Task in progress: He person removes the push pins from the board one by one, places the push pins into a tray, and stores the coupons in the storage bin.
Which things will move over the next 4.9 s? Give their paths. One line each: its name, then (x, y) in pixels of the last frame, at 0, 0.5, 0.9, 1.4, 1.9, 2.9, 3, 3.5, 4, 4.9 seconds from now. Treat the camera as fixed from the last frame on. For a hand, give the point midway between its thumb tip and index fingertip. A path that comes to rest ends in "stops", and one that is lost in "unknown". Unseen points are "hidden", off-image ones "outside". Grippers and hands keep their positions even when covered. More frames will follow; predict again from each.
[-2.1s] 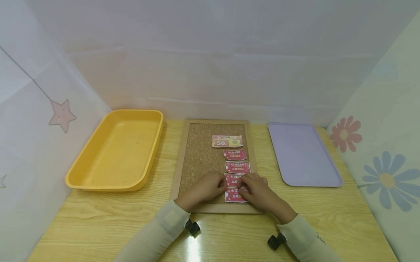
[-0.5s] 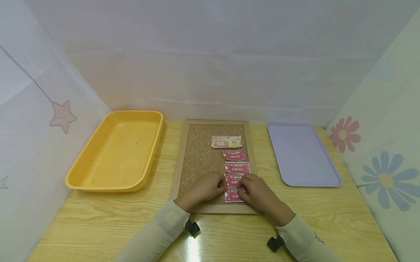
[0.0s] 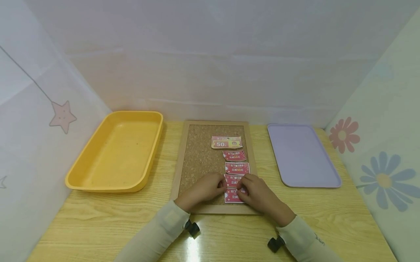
red coupon: (237, 196) (237, 196) (237, 196) (237, 196) (237, 196) (234, 192) (233, 190) (225, 181) (214, 168) (178, 148)
left hand: (220, 189) (220, 189) (220, 189) (220, 189) (220, 189) (217, 186) (216, 185) (208, 177) (195, 166) (158, 152)
right hand: (233, 190) (232, 191) (232, 191) (232, 191) (233, 190) (236, 188) (237, 187) (244, 185) (255, 181) (267, 177)

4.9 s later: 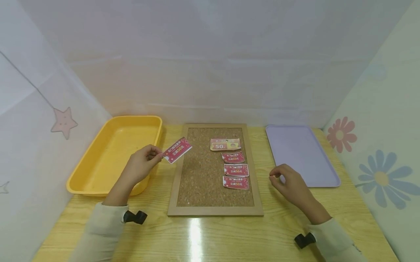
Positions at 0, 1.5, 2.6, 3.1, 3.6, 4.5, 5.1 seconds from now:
red coupon: (177, 150) (134, 148) (132, 155) (142, 167) stops
left hand: (157, 155) (116, 157) (115, 163) (116, 163) (125, 160) (175, 162) (199, 171)
right hand: (265, 177) (281, 173) (283, 176) (283, 176) (282, 176) (266, 172) (251, 173)

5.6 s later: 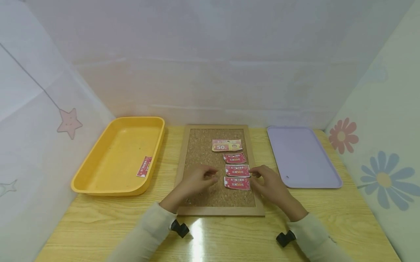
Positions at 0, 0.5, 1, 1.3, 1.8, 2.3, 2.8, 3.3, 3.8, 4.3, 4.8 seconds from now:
left hand: (212, 175) (217, 178) stops
right hand: (244, 176) (238, 177) (234, 177) stops

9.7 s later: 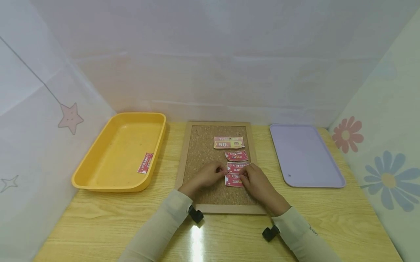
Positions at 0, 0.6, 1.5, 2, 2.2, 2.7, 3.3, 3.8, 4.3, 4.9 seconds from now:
red coupon: (237, 180) (235, 177) (220, 169) (207, 159) (204, 158) (193, 154) (175, 147) (160, 145) (150, 145) (140, 146)
left hand: (221, 173) (217, 170) (202, 162) (189, 154) (185, 153) (173, 150) (154, 146) (138, 147) (128, 149) (119, 152)
right hand: (235, 175) (240, 173) (255, 172) (264, 171) (268, 171) (274, 172) (278, 172) (282, 172) (285, 172) (287, 174)

